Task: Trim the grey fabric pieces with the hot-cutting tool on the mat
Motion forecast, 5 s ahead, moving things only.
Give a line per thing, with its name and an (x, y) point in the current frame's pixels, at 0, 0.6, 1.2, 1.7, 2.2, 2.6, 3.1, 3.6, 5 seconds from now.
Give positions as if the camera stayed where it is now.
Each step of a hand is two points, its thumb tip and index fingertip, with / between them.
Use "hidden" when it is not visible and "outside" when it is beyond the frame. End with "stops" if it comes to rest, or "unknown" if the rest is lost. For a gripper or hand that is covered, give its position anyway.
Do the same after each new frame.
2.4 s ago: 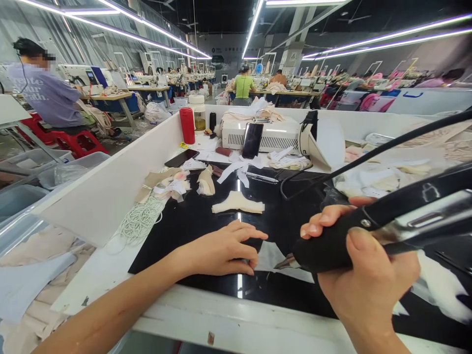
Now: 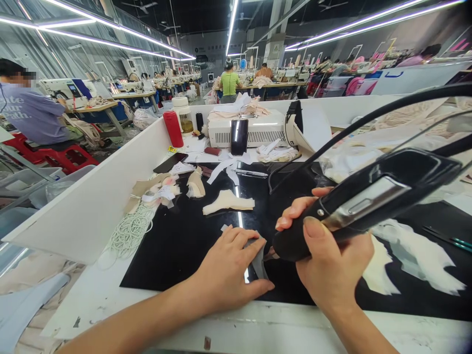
black hot-cutting tool: (361, 204) (384, 223) (399, 218) (383, 210) (375, 206) (376, 215) (371, 224) (411, 209) (447, 218)
sheer grey fabric piece: (257, 261) (259, 259) (261, 250) (264, 256) (266, 255) (265, 254) (262, 255) (268, 262) (271, 264)
left hand: (272, 290)/(268, 246) (272, 290)/(271, 242) (249, 248)/(254, 249) (256, 267)/(258, 262) (257, 266)/(263, 262) (256, 281)/(266, 270) (258, 293)/(267, 271) (264, 292)/(262, 273) (262, 296)/(273, 279)
right hand: (298, 212)/(316, 195) (316, 232)/(329, 209) (323, 220)/(344, 203) (312, 213)/(331, 196) (306, 213)/(329, 199) (306, 222)/(322, 201) (300, 235)/(315, 209) (332, 208)/(353, 196) (351, 216)/(375, 204)

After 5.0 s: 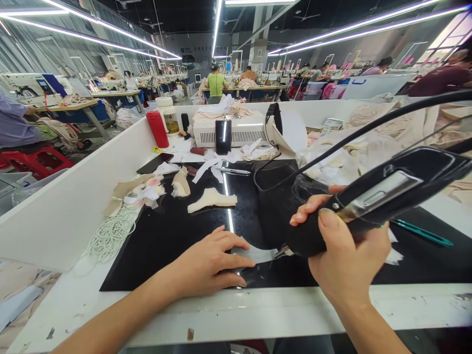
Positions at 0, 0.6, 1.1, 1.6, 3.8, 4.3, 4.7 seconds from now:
black hot-cutting tool: (372, 199) (361, 173) (372, 156) stops
sheer grey fabric piece: (254, 256) (244, 254) (239, 252) (227, 225) hidden hidden hidden
left hand: (245, 286)/(256, 269) (232, 248)/(239, 234) (235, 247)/(238, 246) (222, 223)/(220, 209) (318, 270)/(311, 257) (308, 269)/(310, 250) (310, 272)/(313, 256)
right hand: (312, 204)/(331, 193) (318, 196)/(323, 181) (259, 237)/(252, 220) (239, 220)/(236, 228) unknown

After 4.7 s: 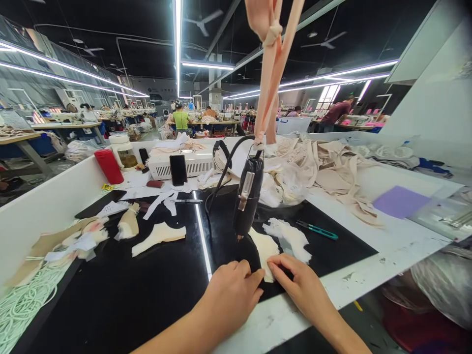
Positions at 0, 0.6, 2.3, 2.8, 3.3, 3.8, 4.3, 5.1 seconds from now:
sheer grey fabric piece: hidden hidden (234, 295) (203, 298) (192, 295) (198, 319) (198, 288) (195, 279)
left hand: (261, 293)/(263, 275) (261, 293)/(264, 272) (233, 282)/(227, 282) (201, 280)/(194, 281) (191, 274)/(186, 275) (201, 285)/(195, 287) (193, 285)/(199, 285) (186, 287)/(198, 280)

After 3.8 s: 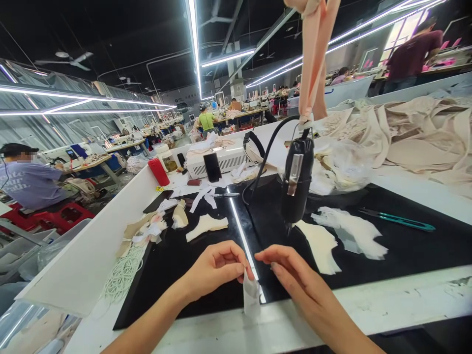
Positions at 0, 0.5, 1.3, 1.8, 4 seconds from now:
sheer grey fabric piece: (251, 293) (247, 272) (243, 265) (244, 263) (238, 264)
left hand: (250, 266)/(243, 269) (240, 269)/(246, 270) (234, 270)/(245, 266) (234, 270)/(241, 264) (255, 304)/(248, 305)
right hand: (273, 262)/(261, 260) (259, 270)/(254, 277) (323, 257)/(316, 255) (349, 245)/(348, 246) (266, 279)/(271, 296)

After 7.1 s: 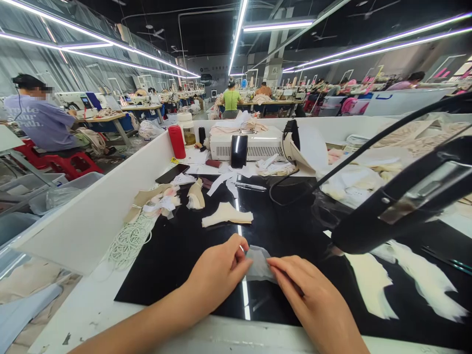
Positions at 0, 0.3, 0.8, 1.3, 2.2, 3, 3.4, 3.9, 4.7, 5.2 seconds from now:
black hot-cutting tool: (409, 202) (409, 202) (409, 202) (409, 202) (409, 202) (409, 202) (409, 202) (377, 202) (335, 201) (335, 200)
sheer grey fabric piece: (258, 269) (257, 268) (258, 269) (259, 268) (262, 265) (264, 271) (267, 271) (272, 278) stops
sheer grey fabric piece: (258, 263) (258, 265) (257, 266) (258, 266) (262, 264) (265, 269) (268, 269) (273, 276) stops
left hand: (248, 262)/(247, 258) (250, 267)/(244, 270) (247, 269)/(245, 271) (252, 264)/(250, 267) (267, 281)/(266, 271) (268, 278)/(266, 273) (270, 281)/(265, 274) (273, 292)/(268, 280) stops
right hand: (275, 269)/(265, 264) (271, 273)/(263, 270) (271, 273)/(263, 274) (271, 271)/(265, 277) (274, 273)/(264, 272) (274, 270)/(264, 258) (289, 277)/(276, 261) unknown

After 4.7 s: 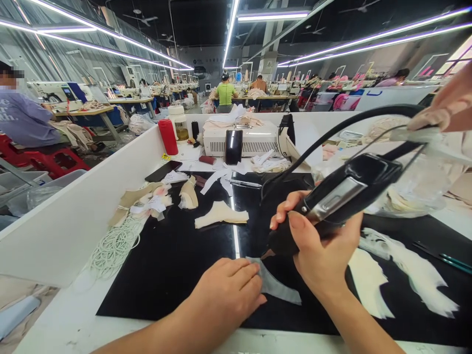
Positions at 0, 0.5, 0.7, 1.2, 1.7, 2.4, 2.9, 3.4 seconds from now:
black hot-cutting tool: (336, 202) (336, 200) (334, 200) (325, 200) (321, 200) (366, 204) (453, 249) (437, 244)
sheer grey fabric piece: (270, 280) (269, 280) (267, 280) (269, 280) (269, 280) (270, 279) (269, 278) (257, 266)
sheer grey fabric piece: (270, 278) (269, 278) (267, 278) (269, 278) (269, 278) (270, 277) (269, 276) (257, 264)
left hand: (271, 298)/(262, 284) (270, 297)/(261, 282) (268, 296)/(259, 282) (272, 298)/(263, 284) (271, 298)/(261, 283) (267, 296)/(263, 283) (267, 295)/(267, 285) (294, 312)/(292, 295)
right hand: (282, 210)/(318, 196) (283, 207)/(316, 199) (279, 207)/(312, 199) (276, 209)/(310, 195) (274, 206)/(304, 197) (295, 218)/(340, 202) (354, 249)/(398, 239) (341, 241)/(391, 234)

